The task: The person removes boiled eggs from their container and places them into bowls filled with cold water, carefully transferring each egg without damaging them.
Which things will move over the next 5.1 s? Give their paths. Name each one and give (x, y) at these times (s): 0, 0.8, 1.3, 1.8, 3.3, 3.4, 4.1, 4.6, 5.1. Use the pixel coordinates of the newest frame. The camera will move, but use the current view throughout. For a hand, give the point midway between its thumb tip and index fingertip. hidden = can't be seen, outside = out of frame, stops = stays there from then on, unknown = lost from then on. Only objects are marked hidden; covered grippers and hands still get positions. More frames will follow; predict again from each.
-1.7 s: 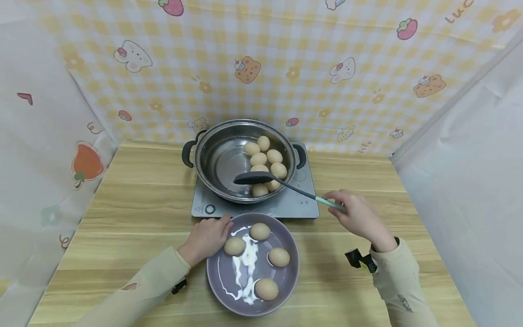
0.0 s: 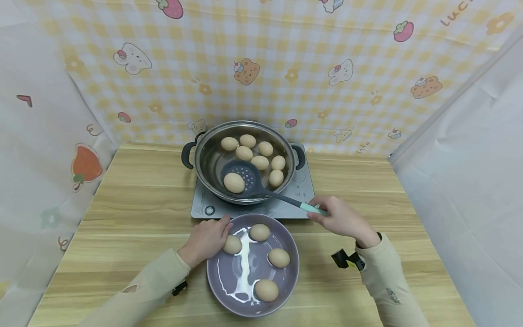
gray slotted spoon with mint handle: (269, 193) (280, 193) (289, 217) (293, 250) (280, 260) (278, 257) (277, 173) (263, 176) (262, 190)
light brown egg: (234, 183) (245, 182) (253, 211) (255, 252) (240, 290) stops
light brown egg: (244, 153) (244, 153) (244, 153) (244, 153) (244, 153) (244, 153) (244, 153) (244, 153) (237, 193)
right hand: (306, 216) (319, 217) (339, 246) (345, 275) (333, 277) (333, 275) (313, 209) (297, 205) (299, 214)

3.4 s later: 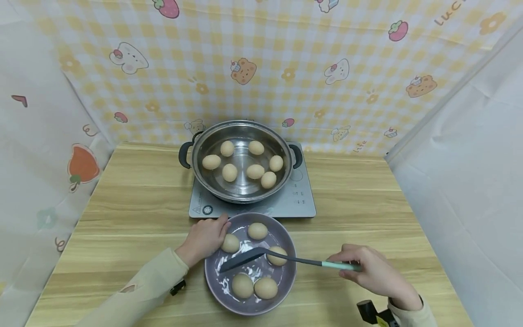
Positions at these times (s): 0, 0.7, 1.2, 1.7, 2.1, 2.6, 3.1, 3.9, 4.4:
gray slotted spoon with mint handle: (276, 255) (274, 172) (261, 175) (259, 189) (261, 189) (263, 192) (265, 193) (288, 207) (293, 231)
light brown egg: (230, 173) (230, 173) (230, 173) (234, 191) (235, 191) (231, 187) (234, 184) (253, 199) (257, 230)
right hand: (330, 272) (311, 207) (294, 204) (297, 212) (299, 214) (297, 218) (300, 216) (333, 235) (345, 259)

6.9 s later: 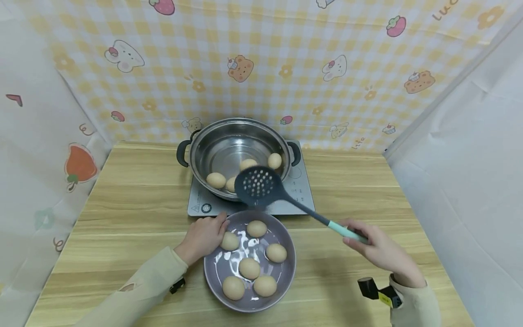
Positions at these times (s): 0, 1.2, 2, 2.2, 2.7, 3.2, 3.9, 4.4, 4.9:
gray slotted spoon with mint handle: (291, 201) (274, 172) (262, 178) (263, 178) (265, 178) (246, 176) (246, 181) (257, 185) (278, 196)
light brown egg: (216, 180) (216, 180) (216, 180) (216, 180) (216, 180) (215, 181) (211, 173) (226, 178) (246, 187)
right hand: (336, 233) (304, 197) (296, 202) (298, 201) (302, 199) (278, 194) (275, 202) (291, 206) (318, 221)

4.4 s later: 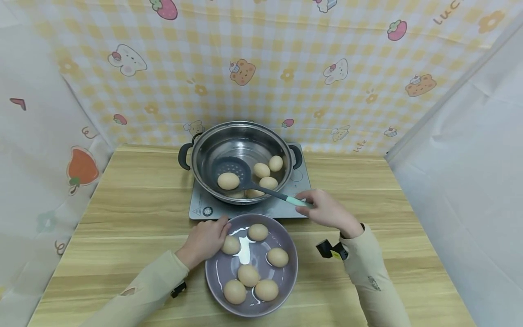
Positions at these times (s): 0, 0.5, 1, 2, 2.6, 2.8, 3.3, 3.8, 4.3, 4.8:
gray slotted spoon with mint handle: (259, 188) (280, 198) (293, 217) (297, 245) (297, 244) (297, 244) (299, 239) (292, 198) (278, 168) (258, 172)
light brown egg: (228, 181) (249, 190) (259, 212) (267, 254) (268, 254) (267, 254) (252, 251) stops
light brown egg: (261, 170) (261, 170) (261, 170) (261, 170) (261, 170) (261, 170) (261, 170) (261, 170) (261, 170) (227, 175)
right hand: (293, 209) (320, 224) (341, 246) (346, 267) (347, 266) (348, 266) (351, 261) (341, 229) (307, 199) (289, 202)

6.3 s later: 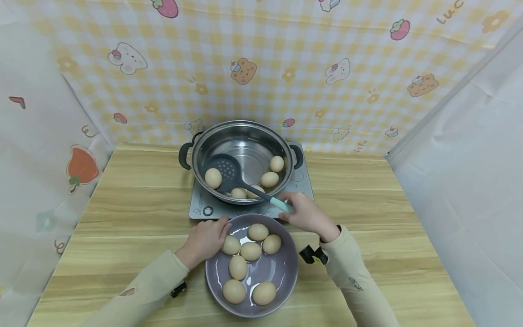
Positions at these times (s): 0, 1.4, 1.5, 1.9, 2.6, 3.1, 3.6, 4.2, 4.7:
gray slotted spoon with mint handle: (248, 186) (285, 199) (287, 203) (297, 219) (302, 245) (304, 255) (305, 253) (305, 246) (305, 218)
light brown egg: (213, 178) (262, 189) (263, 192) (269, 210) (272, 244) (263, 261) (264, 265) stops
right hand: (275, 212) (324, 229) (328, 232) (341, 250) (355, 273) (356, 278) (356, 275) (358, 268) (356, 245)

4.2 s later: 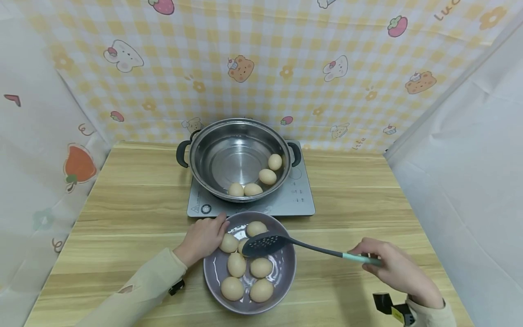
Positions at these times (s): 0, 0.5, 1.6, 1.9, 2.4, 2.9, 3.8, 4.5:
gray slotted spoon with mint handle: (302, 243) (303, 216) (261, 181) (259, 185) (262, 188) (264, 193) (270, 193) (286, 210)
light brown egg: (235, 190) (235, 190) (235, 190) (235, 190) (235, 189) (227, 186) (232, 180) (247, 200)
right hand: (355, 266) (353, 242) (299, 206) (296, 207) (299, 212) (297, 215) (304, 216) (330, 238)

